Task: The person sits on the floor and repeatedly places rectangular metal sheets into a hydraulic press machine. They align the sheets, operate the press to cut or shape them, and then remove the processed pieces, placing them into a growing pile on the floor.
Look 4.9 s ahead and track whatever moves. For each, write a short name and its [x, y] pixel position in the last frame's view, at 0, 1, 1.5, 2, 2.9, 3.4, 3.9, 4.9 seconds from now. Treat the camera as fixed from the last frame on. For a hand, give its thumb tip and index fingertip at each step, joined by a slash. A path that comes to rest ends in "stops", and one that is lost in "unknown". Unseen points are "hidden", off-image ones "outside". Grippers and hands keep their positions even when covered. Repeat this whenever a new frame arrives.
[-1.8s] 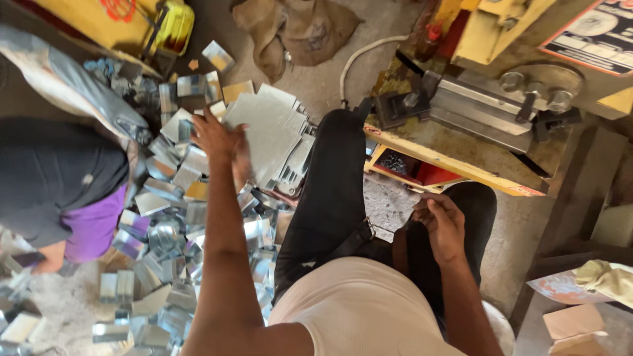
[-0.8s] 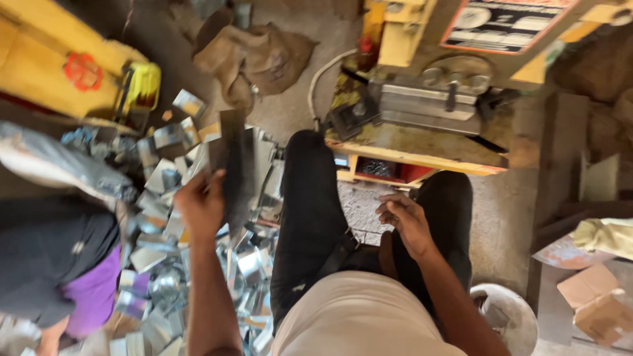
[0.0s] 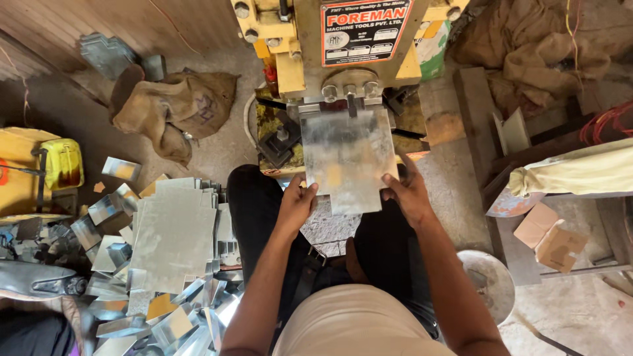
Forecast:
notched metal sheet: [349, 156] [353, 136] [340, 162] [351, 149] [346, 149] [343, 149] [346, 144] [344, 141]
left hand: [317, 184]/[316, 181] [288, 159]/[309, 152] [345, 202]/[341, 203] [321, 181]/[320, 173] [322, 184]/[321, 174] [315, 181]/[309, 170] [284, 170]/[316, 159] [315, 190]/[327, 179]
right hand: [385, 177]/[396, 153] [418, 130]/[390, 126] [370, 264]/[359, 263] [391, 178]/[397, 158] [405, 161]/[393, 162] [406, 158]/[390, 161] [393, 135]/[378, 137] [358, 172]/[353, 175]

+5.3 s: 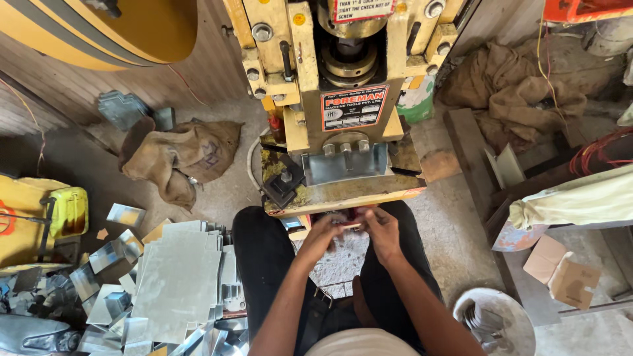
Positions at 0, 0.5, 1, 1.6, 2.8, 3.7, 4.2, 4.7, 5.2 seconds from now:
notched metal sheet: [346, 166] [367, 203] [343, 176] [346, 169] [218, 277] hidden hidden hidden hidden
notched metal sheet: [179, 277] [179, 277] [179, 277] [179, 277] [179, 277] [182, 270] [213, 253] [350, 203] [345, 189]
left hand: [342, 226]/[346, 219] [345, 214]/[355, 224] [325, 215]/[308, 192] [318, 201]/[304, 181] [301, 274]/[297, 258] [171, 269]/[121, 277] [186, 272]/[184, 276] [320, 225]/[323, 225] [305, 209]/[315, 212]
right hand: [367, 211]/[360, 212] [423, 185]/[392, 185] [369, 206]/[382, 177] [371, 191]/[383, 173] [291, 290]/[281, 296] [333, 269]/[323, 271] [333, 274]/[325, 253] [388, 219]/[386, 202] [396, 193]/[389, 182]

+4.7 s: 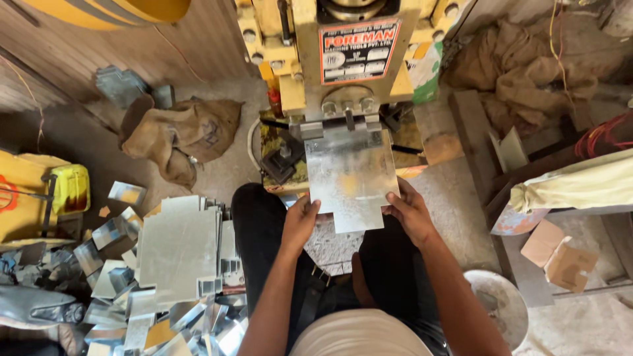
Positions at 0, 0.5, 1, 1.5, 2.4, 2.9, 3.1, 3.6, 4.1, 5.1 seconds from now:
notched metal sheet: [351, 176] [347, 163] [355, 142] [352, 165] [352, 163] [353, 140] [347, 153] [346, 156] [347, 152] [357, 175]
left hand: [319, 201]/[322, 201] [305, 183]/[315, 187] [291, 181]/[317, 183] [330, 205]/[344, 183] [313, 193]/[322, 189] [291, 187]/[316, 183] [295, 178]/[330, 191] [320, 184]/[312, 170] [337, 207]/[346, 205] [291, 178]/[319, 180]
right hand: [389, 195]/[386, 178] [397, 169]/[390, 159] [427, 155]/[395, 151] [374, 243]/[354, 229] [402, 173]/[392, 165] [421, 155]/[403, 154] [397, 142]/[384, 144] [363, 185]/[356, 186] [362, 180]/[359, 183] [396, 160]/[392, 148]

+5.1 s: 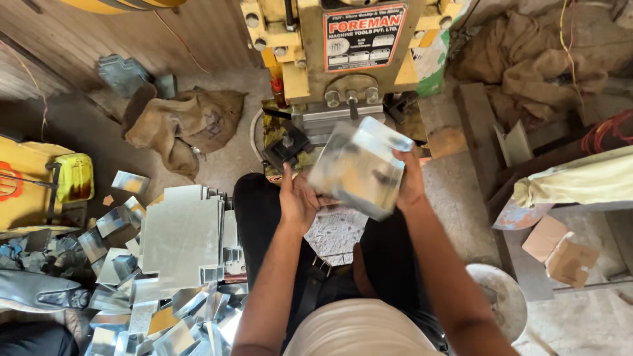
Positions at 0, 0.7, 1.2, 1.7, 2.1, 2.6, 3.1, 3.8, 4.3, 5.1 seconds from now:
notched metal sheet: [360, 167] [351, 127] [354, 132] [350, 156] [192, 236] hidden hidden hidden hidden hidden
notched metal sheet: [180, 238] [180, 238] [180, 238] [180, 238] [180, 238] [189, 234] [189, 246] [185, 230] [351, 178] [346, 156]
left hand: [293, 169]/[321, 172] [323, 158]/[311, 140] [335, 160]/[307, 135] [322, 218]/[311, 201] [309, 215]/[307, 201] [181, 233]/[153, 236] [168, 257]/[118, 277] [169, 246]/[162, 254] [312, 181]/[310, 173] [295, 175]/[311, 180]
right hand: [399, 152]/[396, 140] [374, 150]/[391, 134] [369, 148]/[385, 125] [384, 164]/[403, 152] [264, 238]/[257, 223] [305, 222]/[297, 223] [305, 225]/[298, 226] [309, 237]/[304, 222] [383, 204]/[385, 185] [408, 158]/[392, 161]

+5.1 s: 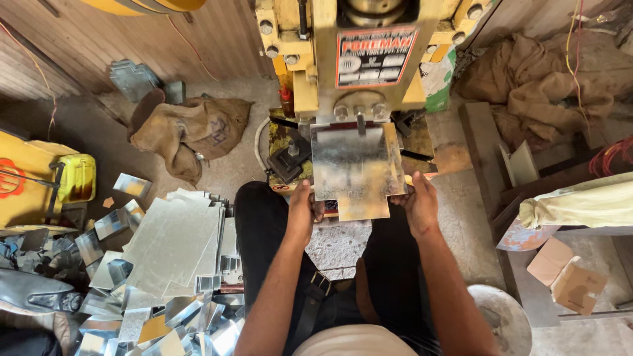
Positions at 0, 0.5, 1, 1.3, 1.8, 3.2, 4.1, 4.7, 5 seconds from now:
notched metal sheet: [356, 166] [360, 154] [370, 178] [365, 175] [355, 164] [359, 154] [380, 187] [360, 139] [359, 141]
left hand: [304, 182]/[320, 188] [308, 180]/[324, 164] [342, 194]/[334, 180] [333, 201]/[337, 200] [312, 191]/[318, 186] [337, 198]/[340, 199] [335, 177]/[349, 192] [327, 167]/[319, 150] [325, 171]/[317, 158]
right hand: [417, 171]/[401, 174] [407, 150]/[399, 148] [428, 218]/[423, 213] [408, 200]/[415, 179] [415, 176]/[404, 172] [370, 186]/[365, 191] [439, 172]/[401, 162] [382, 163]/[400, 142] [382, 167]/[399, 149]

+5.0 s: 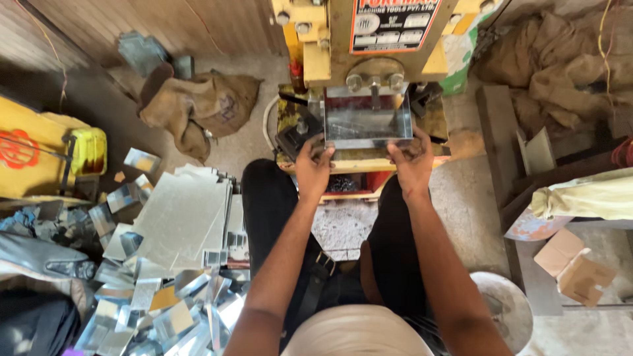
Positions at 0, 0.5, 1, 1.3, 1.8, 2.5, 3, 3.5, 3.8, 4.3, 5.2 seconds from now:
notched metal sheet: [368, 119] [373, 120] [392, 147] [312, 178] hidden hidden hidden hidden hidden hidden hidden
notched metal sheet: [178, 218] [178, 218] [178, 218] [178, 218] [178, 218] [191, 184] [313, 184] [380, 161] [375, 148] [376, 149] [363, 153]
left hand: [332, 150]/[324, 136] [348, 147]/[321, 121] [354, 211]/[347, 185] [352, 214]/[349, 201] [207, 198]/[199, 188] [183, 184]/[166, 187] [270, 172]/[268, 177] [342, 179]/[340, 180] [334, 166]/[336, 162] [315, 158]/[326, 165] [338, 183]/[333, 159]
right hand: [391, 146]/[410, 128] [390, 142]/[413, 117] [432, 145]/[441, 139] [356, 171]/[355, 166] [292, 209]/[284, 205] [363, 197]/[357, 199] [381, 226]/[370, 199] [426, 180]/[418, 168] [419, 162]/[419, 146] [443, 154]/[418, 151] [420, 202]/[416, 194]

